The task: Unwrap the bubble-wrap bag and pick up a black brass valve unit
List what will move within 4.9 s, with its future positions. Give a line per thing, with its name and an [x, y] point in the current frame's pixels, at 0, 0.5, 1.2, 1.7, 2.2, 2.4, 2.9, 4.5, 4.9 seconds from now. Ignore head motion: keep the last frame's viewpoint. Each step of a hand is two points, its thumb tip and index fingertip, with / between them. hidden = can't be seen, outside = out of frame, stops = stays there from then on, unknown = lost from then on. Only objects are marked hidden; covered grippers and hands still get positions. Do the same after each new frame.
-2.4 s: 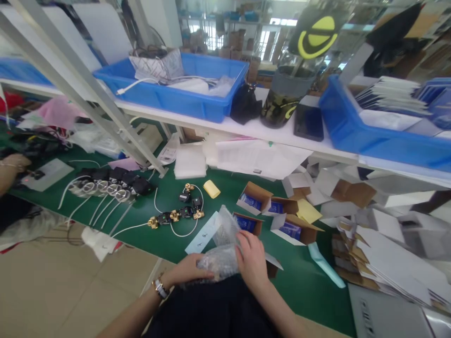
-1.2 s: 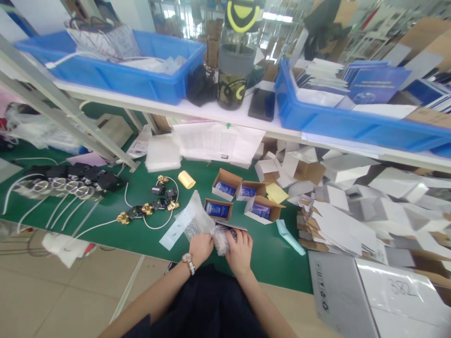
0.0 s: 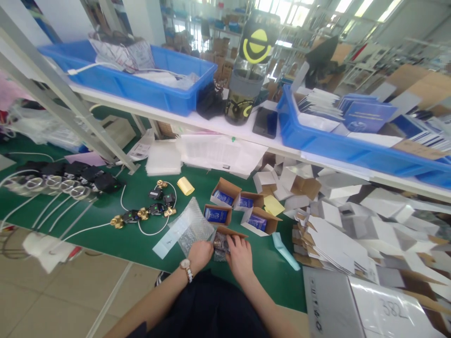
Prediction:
small white cardboard box: [228, 239] [228, 243] [228, 242] [228, 243] [225, 244] [225, 246] [228, 249] [267, 258] [267, 258]
black and brass valve unit: [151, 211] [151, 211] [151, 211] [151, 211] [151, 211] [151, 211] [151, 211] [157, 209] [186, 229]
left hand: [212, 245]/[210, 251] [213, 248]/[211, 253] [212, 235]/[218, 229] [213, 245]/[222, 233] unknown
right hand: [230, 251]/[228, 241] [231, 255]/[226, 256] [245, 243]/[245, 239] [241, 240]/[238, 237] [227, 265]/[225, 245] [227, 264]/[225, 243] [232, 262]/[229, 241] [224, 248]/[224, 237] [183, 247]/[185, 224]

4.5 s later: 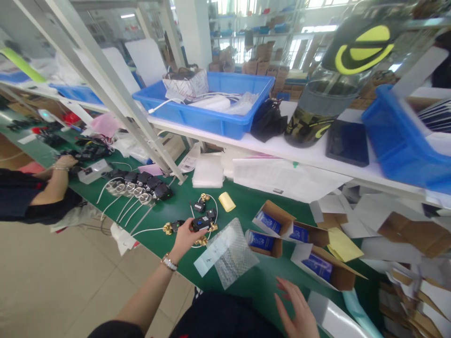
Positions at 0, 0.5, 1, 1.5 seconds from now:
black and brass valve unit: [201, 224] [234, 275] outside outside
left hand: [204, 230]/[198, 225] [254, 303]/[229, 274] outside/[272, 325] outside/[279, 333]
right hand: [276, 296]/[274, 280] [234, 295]/[233, 260] outside/[241, 294] outside/[254, 322]

